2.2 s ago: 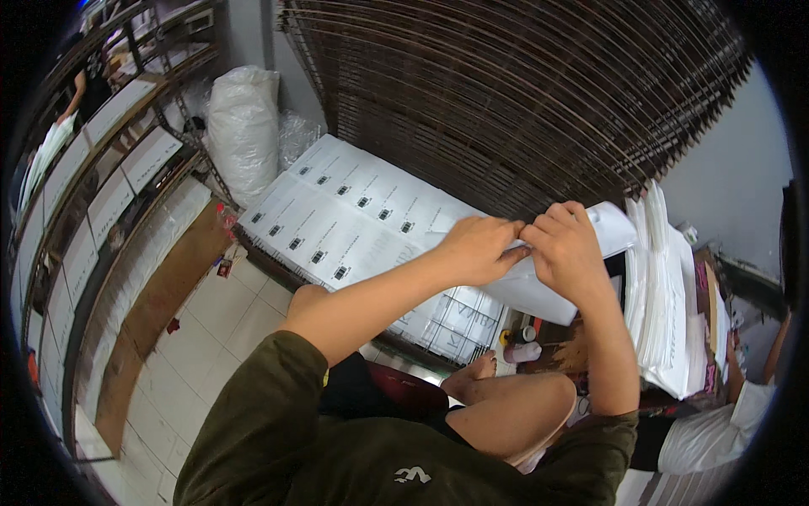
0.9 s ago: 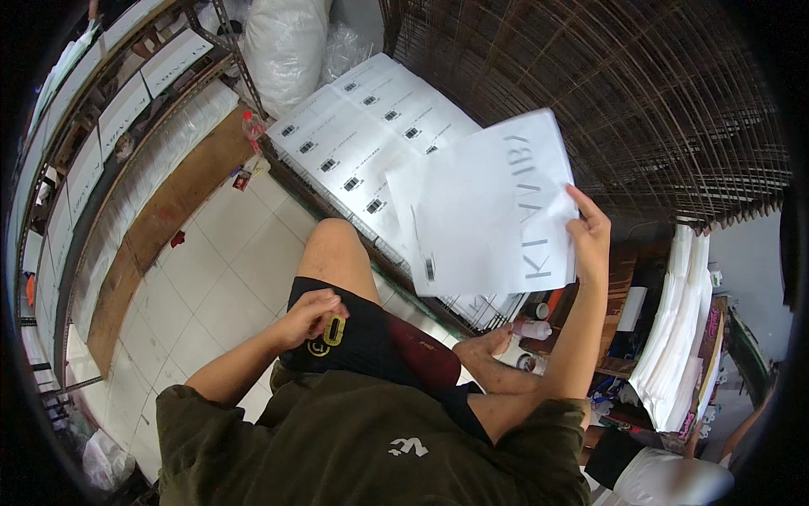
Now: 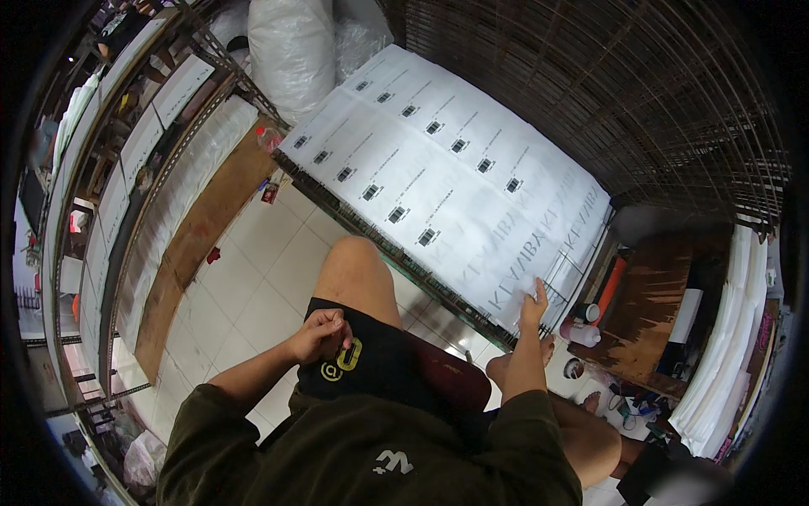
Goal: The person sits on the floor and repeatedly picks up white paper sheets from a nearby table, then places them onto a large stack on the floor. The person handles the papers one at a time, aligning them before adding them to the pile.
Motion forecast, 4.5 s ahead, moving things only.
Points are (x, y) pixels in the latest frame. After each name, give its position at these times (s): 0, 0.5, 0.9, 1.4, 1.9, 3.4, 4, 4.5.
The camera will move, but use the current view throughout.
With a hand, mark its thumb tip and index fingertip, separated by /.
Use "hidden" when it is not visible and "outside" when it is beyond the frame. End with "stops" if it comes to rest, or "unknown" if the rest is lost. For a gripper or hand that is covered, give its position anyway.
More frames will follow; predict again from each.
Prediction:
left hand: (339, 320)/(335, 329) (338, 320)/(334, 330) (340, 321)/(334, 332) (341, 321)/(334, 332) (414, 382)/(411, 372) (450, 367)/(450, 352) (464, 357)/(460, 341) (449, 348)/(449, 334)
right hand: (526, 296)/(537, 277) (522, 297)/(532, 278) (524, 299)/(535, 278) (531, 300)/(541, 287) (593, 260)/(603, 242) (701, 367)/(732, 354) unknown

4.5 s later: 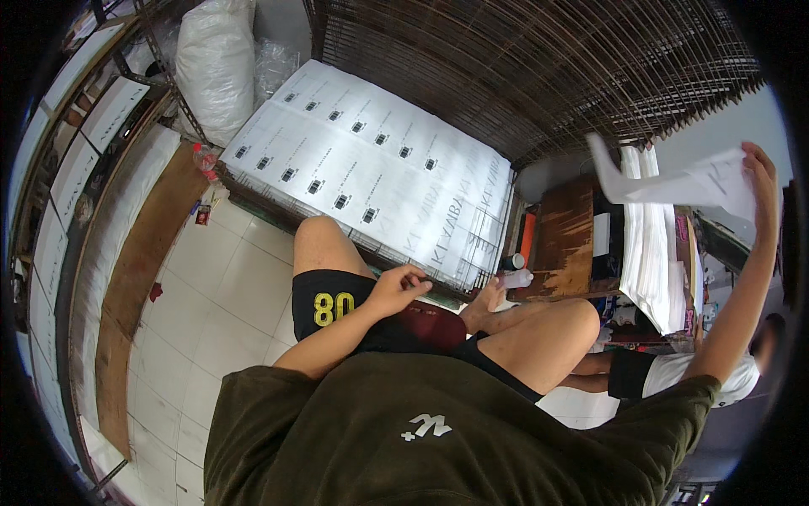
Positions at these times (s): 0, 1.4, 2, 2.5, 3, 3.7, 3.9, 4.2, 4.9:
white KLAMBY printed sheet: (689, 185) (443, 240) (443, 242) (435, 241) (448, 232) stops
white KLAMBY printed sheet: hidden hidden hidden hidden hidden (674, 262) (659, 221) (646, 196) (517, 189)
left hand: (428, 287)/(422, 278) (329, 238)/(372, 262) (331, 236)/(373, 262) (324, 239)/(370, 265) (327, 234)/(370, 262) (331, 241)/(369, 265) (385, 257)/(402, 281) (495, 223)/(509, 256) (493, 151)/(480, 145)
right hand: (750, 157)/(747, 142) (486, 270)/(490, 252) (484, 271)/(490, 256) (477, 273)/(483, 256) (511, 223)/(511, 211) (685, 287)/(676, 285) (680, 248)/(680, 245) (684, 231)/(686, 218) (570, 189)/(564, 178)

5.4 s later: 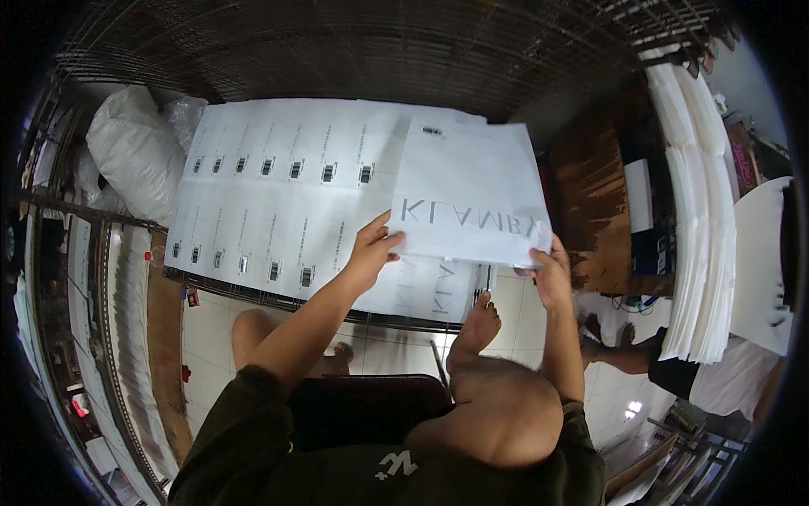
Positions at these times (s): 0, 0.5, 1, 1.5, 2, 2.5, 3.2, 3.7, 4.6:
white KLAMBY printed sheet: (468, 190) (450, 181) (450, 177) (443, 171) stops
left hand: (402, 235)/(395, 211) (397, 231)/(385, 212) (395, 229)/(383, 213) (400, 237)/(384, 214) (405, 421)/(401, 397) (412, 406)/(395, 389) (419, 398)/(409, 378) (417, 399)/(405, 380) (417, 393)/(403, 377)
right hand: (532, 251)/(535, 227) (495, 250)/(501, 236) (492, 248)/(495, 238) (501, 252)/(518, 245) (548, 291)/(558, 283) (499, 502)/(530, 439) (439, 465)/(430, 415) (444, 453)/(426, 408) (452, 452)/(440, 406)

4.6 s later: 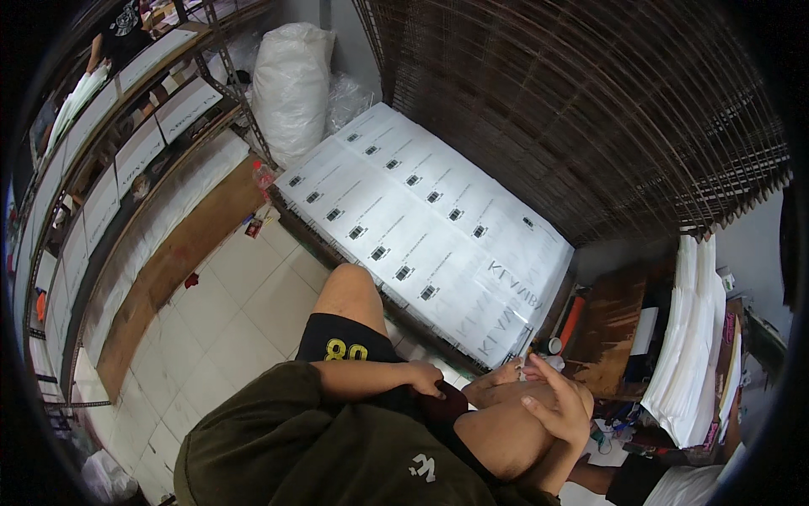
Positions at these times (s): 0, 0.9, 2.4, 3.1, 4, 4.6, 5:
white KLAMBY printed sheet: hidden hidden hidden hidden (724, 357) (667, 292) (565, 269)
left hand: (443, 400)/(431, 386) (431, 391)/(415, 378) (408, 368)/(409, 366) (410, 365)/(419, 357) (438, 365)/(432, 354) (584, 156)/(618, 212) (541, 178)/(532, 170)
right hand: (525, 402)/(538, 357) (521, 399)/(531, 356) (505, 387)/(518, 344) (509, 385)/(524, 343) (726, 391)/(721, 389) (748, 346)/(760, 322) (639, 249)/(639, 240)

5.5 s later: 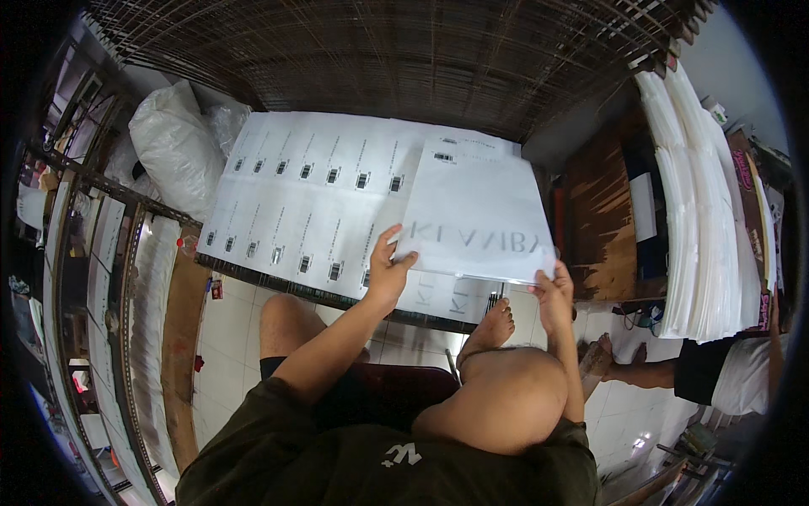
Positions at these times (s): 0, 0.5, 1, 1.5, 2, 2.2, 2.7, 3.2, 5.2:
wire drying rack shelf: hidden hidden hidden hidden (411, 9) (437, 4) (354, 170) (368, 195) (357, 214)
left hand: (416, 255)/(404, 227) (409, 265)/(410, 253) (409, 266)/(411, 255) (409, 245)/(403, 230) outside outside (319, 183)/(333, 184) (343, 274)/(363, 281) (396, 321)/(395, 326)
right hand: (540, 271)/(545, 256) (503, 287)/(509, 277) (506, 288)/(513, 278) (508, 299)/(521, 292) (512, 380)/(519, 378) (517, 403)/(526, 401) (526, 461)/(538, 456) (549, 405)/(558, 399) unknown

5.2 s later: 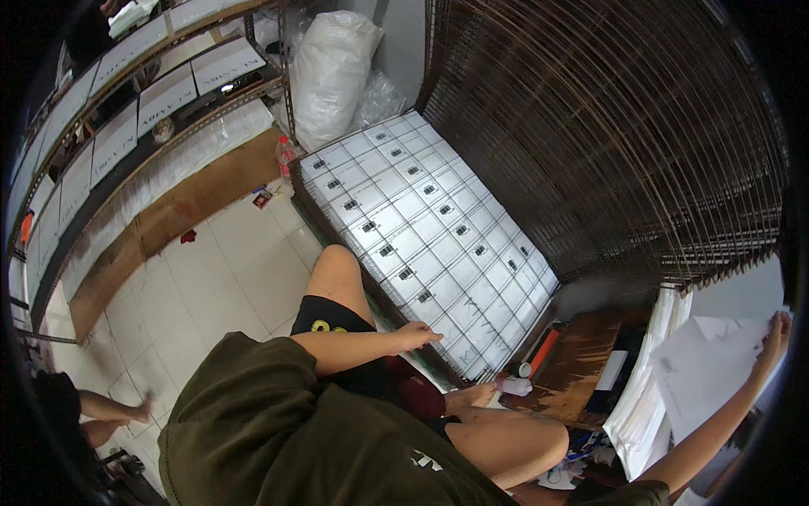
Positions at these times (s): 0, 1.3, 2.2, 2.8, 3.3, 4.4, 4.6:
white KLAMBY printed sheet: hidden (384, 131) (411, 154) stops
white KLAMBY printed sheet: hidden hidden hidden hidden hidden (675, 383) (692, 362)
left hand: (441, 336)/(428, 340) (438, 380)/(442, 375) (445, 380)/(448, 377) (439, 370)/(444, 365) (424, 362)/(418, 349) (434, 397)/(430, 386) (513, 369)/(534, 337)

